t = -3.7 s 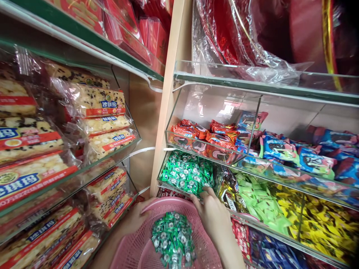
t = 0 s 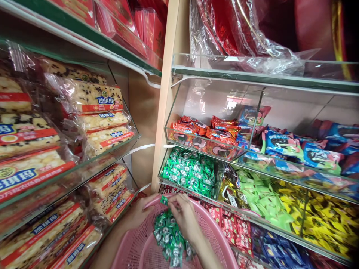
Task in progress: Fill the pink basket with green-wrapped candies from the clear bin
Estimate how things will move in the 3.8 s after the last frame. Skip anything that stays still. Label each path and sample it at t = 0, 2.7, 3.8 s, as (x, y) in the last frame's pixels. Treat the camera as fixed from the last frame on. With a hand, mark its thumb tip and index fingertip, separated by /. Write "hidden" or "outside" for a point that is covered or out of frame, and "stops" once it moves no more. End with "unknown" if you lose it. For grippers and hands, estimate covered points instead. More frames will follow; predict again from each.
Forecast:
pink plastic basket: (173, 241) (175, 224) (176, 245)
left hand: (157, 206)/(162, 195) (148, 218)/(151, 204) (152, 216)/(156, 202)
right hand: (171, 202)/(168, 206) (193, 186)/(198, 187) (197, 184)/(201, 183)

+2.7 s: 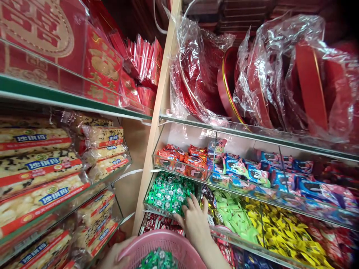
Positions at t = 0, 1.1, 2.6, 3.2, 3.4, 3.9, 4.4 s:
pink plastic basket: (160, 260) outside hidden outside outside outside outside
right hand: (178, 209)/(182, 210) (181, 205)/(185, 205) (177, 218)/(176, 224) (190, 202)/(189, 206) (192, 200)/(192, 203) (177, 255)/(175, 259) outside

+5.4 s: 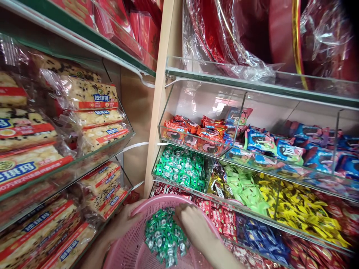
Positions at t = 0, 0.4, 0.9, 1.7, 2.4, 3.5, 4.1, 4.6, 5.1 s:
pink plastic basket: (167, 241) (168, 241) (167, 242) (168, 244) (168, 245) (168, 230) (167, 227) (167, 228) (167, 237)
green-wrapped candy: hidden hidden hidden (175, 213) (180, 228) hidden hidden hidden hidden
right hand: (179, 214)/(178, 216) (197, 177)/(195, 177) (197, 178)/(195, 177) (177, 215)/(174, 214) (180, 229)/(183, 224) (184, 231)/(180, 227) (178, 198)/(180, 201) (196, 173)/(192, 169) (196, 172)/(191, 167)

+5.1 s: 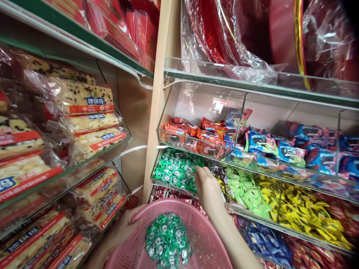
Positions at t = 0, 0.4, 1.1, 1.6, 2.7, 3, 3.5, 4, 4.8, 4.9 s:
green-wrapped candy: (195, 171) (175, 211) hidden hidden hidden hidden hidden hidden hidden hidden
green-wrapped candy: hidden hidden hidden hidden hidden hidden hidden (178, 175) (165, 192) (165, 201)
right hand: (196, 176)/(191, 170) (181, 210)/(176, 214) (186, 228)/(184, 234) (183, 229)/(181, 232) (180, 239)/(176, 226) (182, 239)/(176, 226) (173, 200)/(175, 202) (177, 176)/(180, 173) (170, 194)/(166, 195) (170, 204)/(166, 205)

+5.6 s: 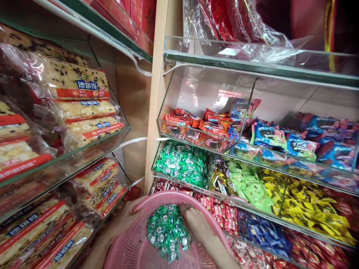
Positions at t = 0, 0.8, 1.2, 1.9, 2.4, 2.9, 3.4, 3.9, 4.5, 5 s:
green-wrapped candy: hidden hidden hidden hidden hidden hidden hidden (183, 167) (168, 194) hidden
right hand: (188, 216)/(182, 216) (179, 211)/(181, 211) (181, 204)/(181, 206) (186, 210)/(185, 214) (186, 220)/(183, 218) (182, 216)/(181, 218) (180, 180)/(182, 185) (184, 168)/(188, 169) (173, 198)/(175, 202) (184, 215)/(186, 219)

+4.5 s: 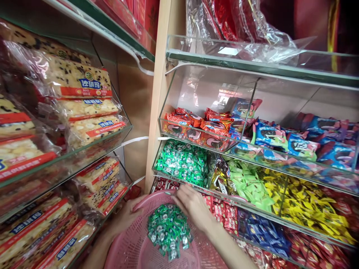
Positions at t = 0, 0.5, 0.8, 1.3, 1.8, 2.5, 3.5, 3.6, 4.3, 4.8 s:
green-wrapped candy: hidden hidden hidden hidden hidden (180, 171) (175, 178) (174, 180) hidden hidden
right hand: (174, 197)/(176, 201) (185, 214)/(186, 218) (184, 214)/(184, 218) (182, 219)/(184, 221) (178, 217)/(180, 216) (181, 172)/(185, 177) (180, 182)/(180, 179) (180, 184)/(179, 180) (185, 205)/(181, 209) (189, 208)/(180, 206)

